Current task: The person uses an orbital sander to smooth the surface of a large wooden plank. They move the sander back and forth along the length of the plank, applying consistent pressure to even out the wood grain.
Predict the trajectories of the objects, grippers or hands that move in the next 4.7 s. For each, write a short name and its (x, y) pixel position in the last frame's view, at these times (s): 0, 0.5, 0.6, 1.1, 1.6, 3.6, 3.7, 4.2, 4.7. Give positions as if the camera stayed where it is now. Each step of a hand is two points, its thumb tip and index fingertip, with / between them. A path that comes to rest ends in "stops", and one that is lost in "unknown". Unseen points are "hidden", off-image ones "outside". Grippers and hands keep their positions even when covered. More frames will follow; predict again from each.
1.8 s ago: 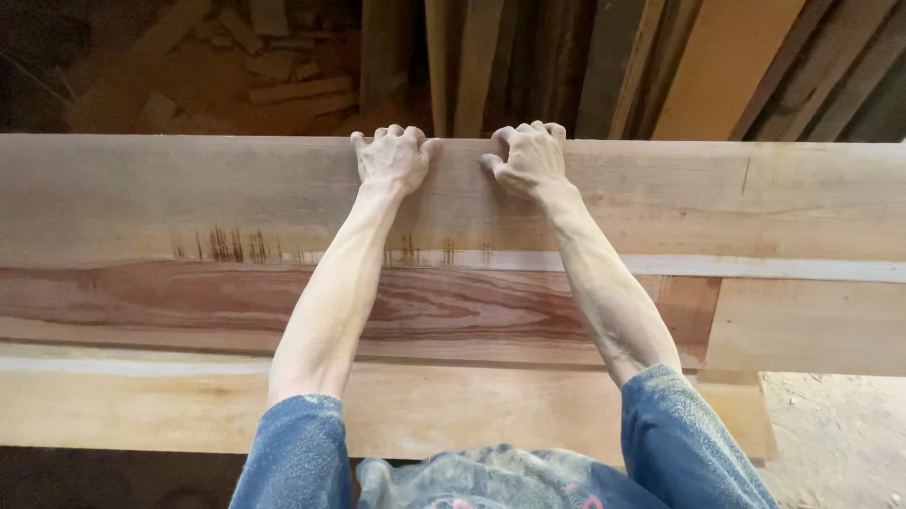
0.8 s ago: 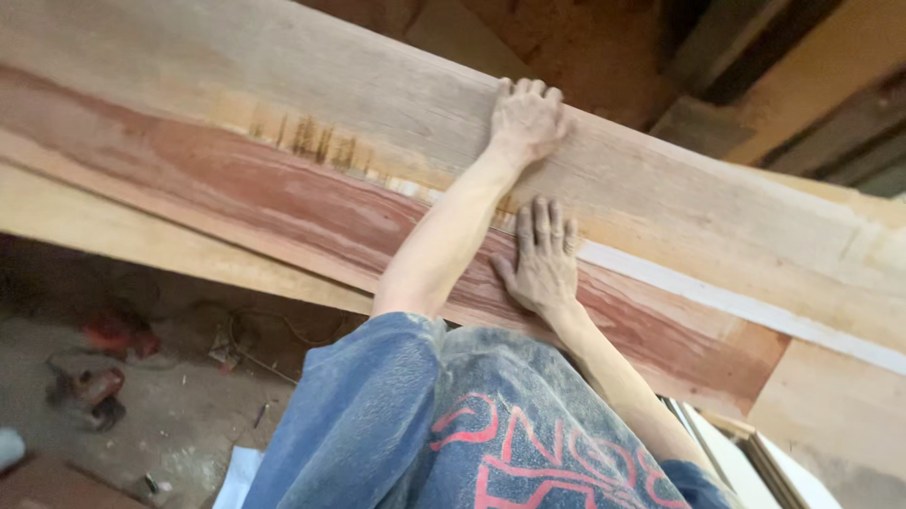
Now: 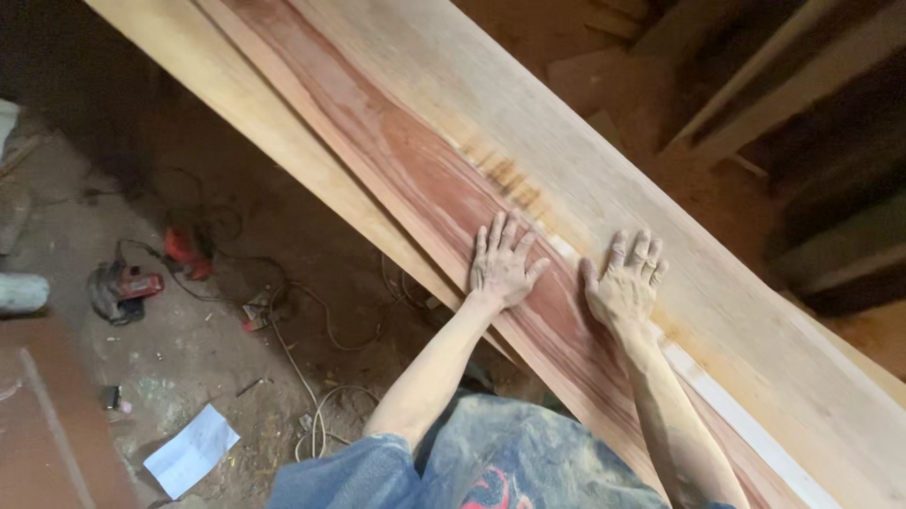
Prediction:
left hand: (546, 262)/(535, 224) (406, 203)/(391, 169) (397, 199)/(382, 161) (293, 77)/(273, 32) outside unknown
right hand: (586, 258)/(625, 228) (405, 154)/(439, 122) (391, 139)/(425, 110) outside outside (383, 216)/(410, 236) (396, 255)/(416, 271) (513, 474)/(511, 462) outside

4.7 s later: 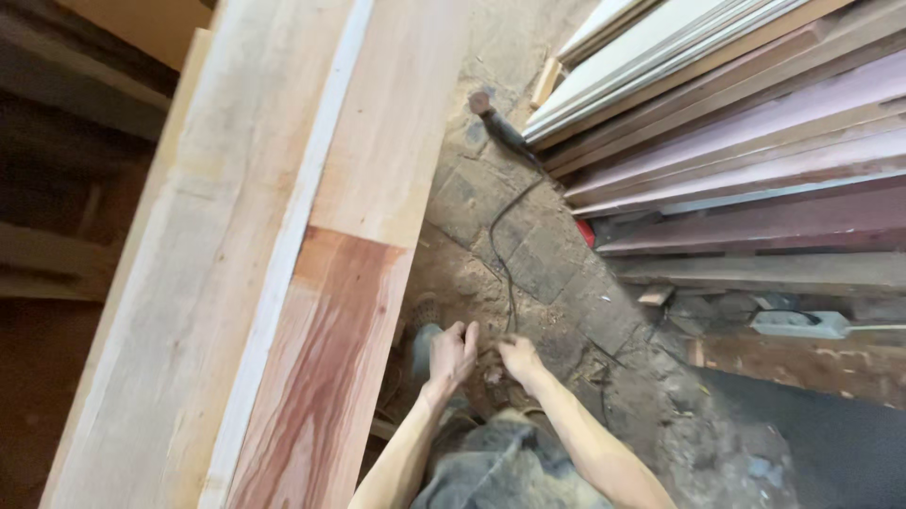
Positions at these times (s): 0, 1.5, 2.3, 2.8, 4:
red and gray corded disc sander: (500, 129) (540, 107) (577, 49) (388, 152) (292, 282)
left hand: (477, 325)/(469, 340) (503, 151)/(502, 158) (590, 37)/(574, 48) (403, 131)/(375, 146) (273, 276)/(294, 298)
right hand: (491, 342)/(489, 341) (535, 132)/(553, 123) (590, 95)/(580, 94) (426, 184)/(408, 152) (235, 273)/(220, 257)

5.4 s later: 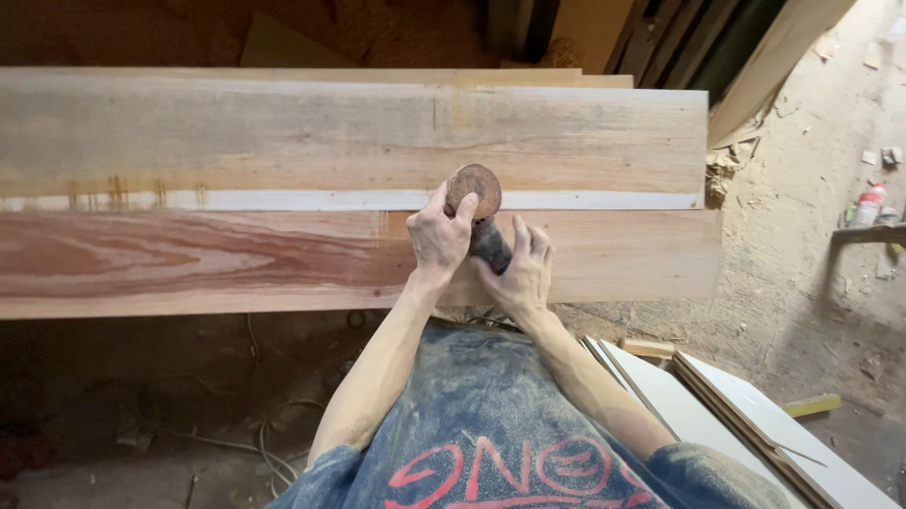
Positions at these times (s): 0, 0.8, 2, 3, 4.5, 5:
red and gray corded disc sander: (480, 226) (589, 196) (564, 196) (596, 168) (661, 237) (605, 263)
left hand: (474, 193)/(461, 180) (589, 288)/(560, 260) (450, 218)/(417, 184) (437, 224)/(406, 176) (483, 184)/(466, 136) (506, 177)/(491, 127)
right hand: (475, 258)/(514, 212) (606, 184)/(580, 185) (541, 197)/(575, 177) (571, 168)/(591, 154) (643, 244)/(673, 223) (601, 281)/(628, 253)

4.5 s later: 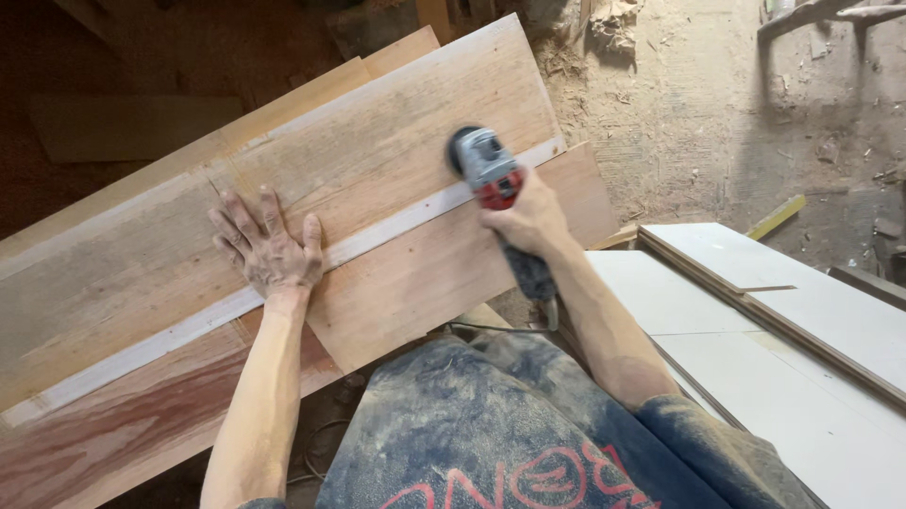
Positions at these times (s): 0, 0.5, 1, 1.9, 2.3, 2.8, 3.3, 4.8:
red and gray corded disc sander: (503, 202) (462, 252) (613, 228) (590, 295) (473, 360) (368, 375) (311, 334) (275, 261)
left hand: (314, 220)/(263, 185) (333, 203)/(282, 164) (338, 203)/(289, 163) (353, 197)/(298, 154) (285, 260)/(235, 209) (171, 317)/(124, 280) (150, 321)/(96, 289) (146, 320)/(74, 291)
right hand: (484, 222)/(513, 178) (461, 277)/(485, 226) (590, 241)/(614, 209) (570, 310)/(598, 274) (462, 389)/(487, 334) (356, 400)/(389, 344) (272, 360)/(311, 306) (244, 281)/(265, 240)

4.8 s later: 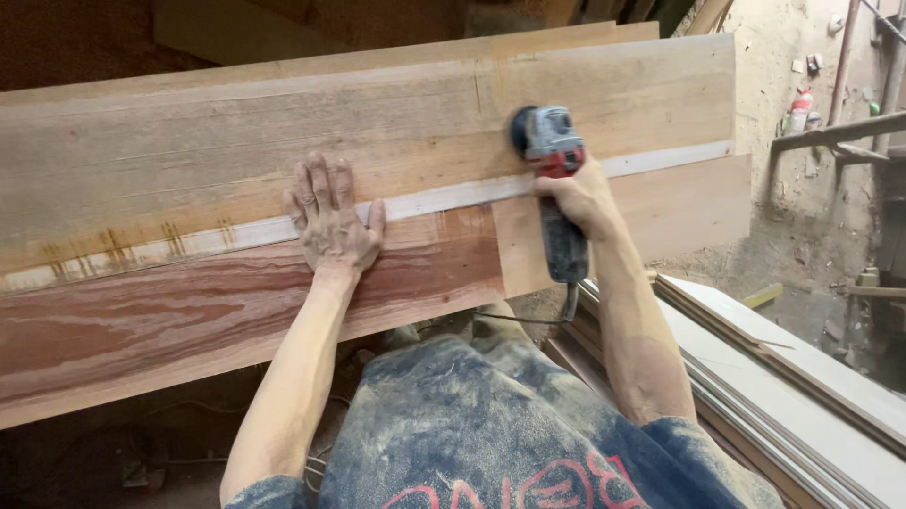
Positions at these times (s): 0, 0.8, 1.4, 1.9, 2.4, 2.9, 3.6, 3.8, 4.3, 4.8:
red and gray corded disc sander: (558, 178) (582, 124) (572, 127) (298, 138) (487, 173) (359, 196) (600, 220) (479, 236) (598, 295) (520, 343)
left hand: (378, 206)/(338, 158) (363, 197)/(309, 149) (378, 193)/(330, 154) (222, 188)/(165, 159) (238, 180)/(159, 144) (249, 165)/(201, 125) (405, 149)/(361, 94) (396, 143)/(372, 95) (402, 156)/(368, 101) (406, 155)/(367, 99)
right hand: (530, 187)/(543, 161) (559, 129)/(573, 108) (545, 131)/(558, 109) (278, 158)/(322, 114) (456, 180)/(479, 157) (358, 223)/(392, 176) (578, 228)/(604, 204) (477, 262)/(504, 222) (565, 298)/(589, 277) (503, 361)/(532, 325)

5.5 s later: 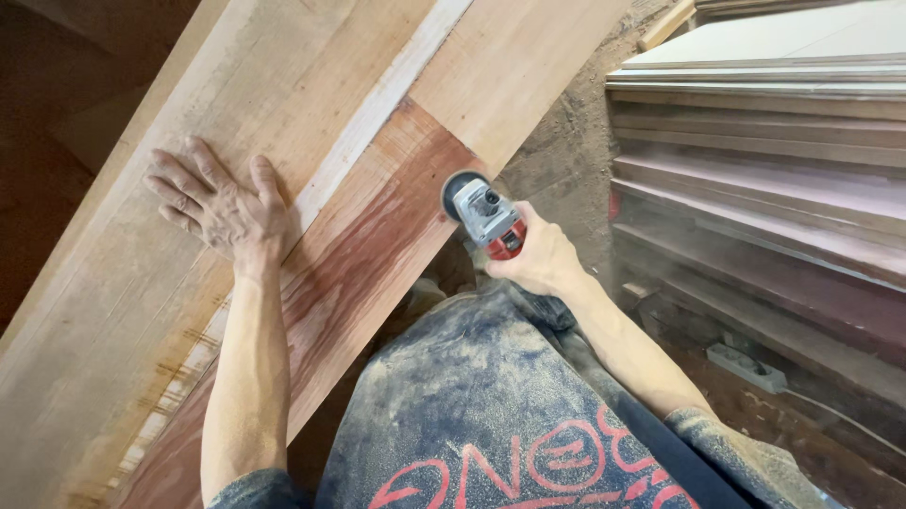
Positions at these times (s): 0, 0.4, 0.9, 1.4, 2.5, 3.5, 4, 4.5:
red and gray corded disc sander: (504, 236) (566, 164) (534, 166) (470, 195) (501, 162) (394, 184) (546, 22) (378, 221)
left hand: (256, 159)/(182, 140) (267, 145)/(186, 126) (282, 124)/(200, 106) (290, 159)/(228, 117) (287, 164)/(224, 119) (256, 155)/(217, 125) (280, 154)/(215, 118) (218, 167)/(196, 141)
right hand: (492, 264)/(510, 209) (541, 188)/(564, 142) (518, 199)/(539, 147) (458, 234)/(478, 181) (477, 186)/(497, 146) (386, 213)/(403, 149) (516, 53)/(528, 16) (389, 250)/(397, 177)

